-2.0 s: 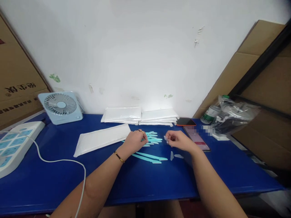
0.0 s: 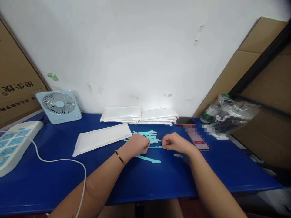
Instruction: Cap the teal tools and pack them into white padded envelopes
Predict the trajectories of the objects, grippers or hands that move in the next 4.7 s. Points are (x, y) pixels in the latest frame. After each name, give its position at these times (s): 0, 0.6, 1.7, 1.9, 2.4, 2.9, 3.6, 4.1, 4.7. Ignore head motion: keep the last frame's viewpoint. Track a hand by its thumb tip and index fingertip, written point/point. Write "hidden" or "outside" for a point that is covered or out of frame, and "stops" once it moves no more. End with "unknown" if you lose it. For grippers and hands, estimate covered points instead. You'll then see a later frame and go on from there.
white padded envelope: (102, 139) (102, 139) (102, 139) (102, 139) (92, 135) stops
bunch of teal tools: (148, 136) (148, 136) (146, 139) (145, 140) (135, 143) (142, 143) (147, 144) (145, 148) (146, 147)
clear plastic cap: (178, 155) (173, 149) hidden hidden hidden hidden hidden hidden hidden
left hand: (144, 146)/(143, 149) (144, 158)/(145, 158) (142, 152)/(142, 131) (139, 151)/(140, 130) (112, 135)/(115, 124) (121, 144)/(122, 142) (144, 158)/(143, 134) (139, 139)/(146, 135) (148, 139)/(146, 135)
right hand: (164, 148)/(164, 148) (173, 154)/(173, 152) (155, 148)/(154, 139) (151, 153)/(148, 128) (141, 148)/(137, 136) (155, 151)/(151, 128) (150, 154)/(146, 133) (149, 150)/(143, 141) (149, 150)/(147, 131)

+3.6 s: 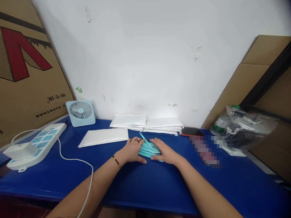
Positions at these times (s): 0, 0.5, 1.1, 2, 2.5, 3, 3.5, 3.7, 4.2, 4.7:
white padded envelope: (104, 137) (104, 137) (104, 137) (104, 137) (104, 137) (104, 137) (103, 138) (105, 141) (134, 150) (138, 147)
bunch of teal tools: (147, 149) (145, 151) (146, 151) (153, 141) (150, 151) (150, 151) (159, 148) (162, 147) (172, 146) (167, 152)
left hand: (147, 165)/(147, 142) (143, 146)/(150, 142) (152, 146)/(150, 143) (158, 144)/(155, 145) (152, 154)/(152, 149) (145, 150)/(144, 151) (121, 141)/(119, 139) (121, 136)/(121, 137) (118, 148)/(106, 130) (134, 157)/(150, 144)
right hand: (153, 162)/(150, 141) (151, 157)/(146, 148) (152, 158)/(151, 139) (148, 130)/(146, 128) (151, 156)/(146, 140) (153, 154)/(153, 152) (160, 150)/(164, 151) (161, 149)/(166, 150) (172, 149)/(176, 150) (170, 155)/(172, 155)

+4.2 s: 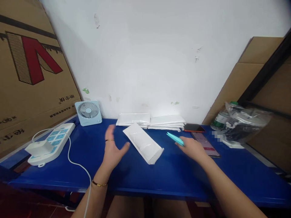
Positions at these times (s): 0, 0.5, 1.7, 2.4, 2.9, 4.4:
white padded envelope: (143, 143) (145, 142) (144, 143) (141, 146) (141, 146) (146, 148)
bunch of teal tools: (177, 140) (172, 145) (171, 151) (165, 150) stops
left hand: (129, 142)/(117, 126) (142, 151)/(155, 139) (160, 156)/(159, 141) (157, 140)/(159, 139) (161, 143)/(163, 144) (169, 143)/(171, 139)
right hand: (177, 143)/(180, 143) (175, 148)/(177, 148) (175, 141)/(175, 131) (171, 155)/(168, 143) (171, 155)/(168, 149) (175, 150)/(168, 143)

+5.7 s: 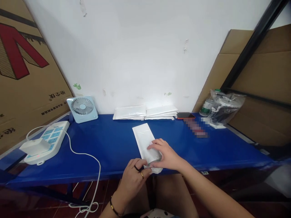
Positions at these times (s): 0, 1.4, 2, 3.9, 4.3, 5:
white padded envelope: (147, 145) (142, 140) (133, 136) (132, 108) stops
white padded envelope: (161, 110) (161, 110) (161, 110) (159, 109) (147, 138) (151, 127)
left hand: (149, 171)/(152, 170) (138, 154)/(138, 152) (127, 143)/(125, 141) (127, 145)/(124, 140) (144, 133)/(135, 130) (143, 111)/(133, 106)
right hand: (150, 167)/(148, 150) (150, 157)/(150, 149) (144, 145)/(136, 142) (169, 110)/(165, 108) (158, 143)/(150, 139) (164, 149)/(158, 126)

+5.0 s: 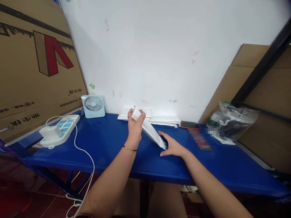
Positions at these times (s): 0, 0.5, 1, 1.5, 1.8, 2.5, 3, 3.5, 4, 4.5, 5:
white padded envelope: (149, 128) (138, 119) (136, 99) (122, 126) stops
bunch of teal tools: (165, 146) (156, 140) (145, 141) (153, 140) stops
teal tool: hidden hidden hidden hidden (153, 139) (155, 132) (153, 131) (154, 129) (153, 132) hidden hidden
left hand: (144, 113)/(136, 108) (138, 102)/(132, 95) (142, 89)/(135, 73) (142, 130)/(141, 121) (151, 138)/(150, 139) (153, 132)/(152, 134) (150, 132)/(151, 131) (149, 129)/(149, 130) (148, 130)/(149, 131) (154, 133)/(153, 134) (148, 133)/(149, 130)
right hand: (162, 155)/(159, 131) (154, 146)/(152, 136) (153, 147)/(149, 135) (164, 133)/(163, 133) (161, 139)/(160, 138) (159, 133)/(159, 133) (161, 130)/(159, 130) (165, 131)/(165, 130) (168, 134)/(168, 133) (163, 138)/(165, 138) (169, 143)/(169, 141)

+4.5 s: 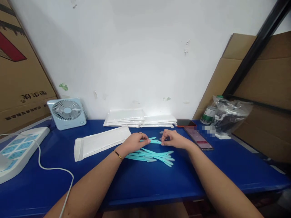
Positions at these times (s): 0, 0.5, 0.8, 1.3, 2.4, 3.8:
teal tool: hidden (158, 154) (155, 143) (148, 138) hidden hidden
left hand: (150, 141)/(149, 141) (142, 140)/(144, 136) (149, 137)/(148, 139) (142, 137)/(141, 136) (142, 138)/(141, 139) (148, 144)/(146, 147)
right hand: (161, 145)/(163, 144) (169, 150)/(169, 147) (163, 148)/(165, 147) (165, 140)/(167, 139) (164, 138)/(165, 138) (165, 145)/(166, 145)

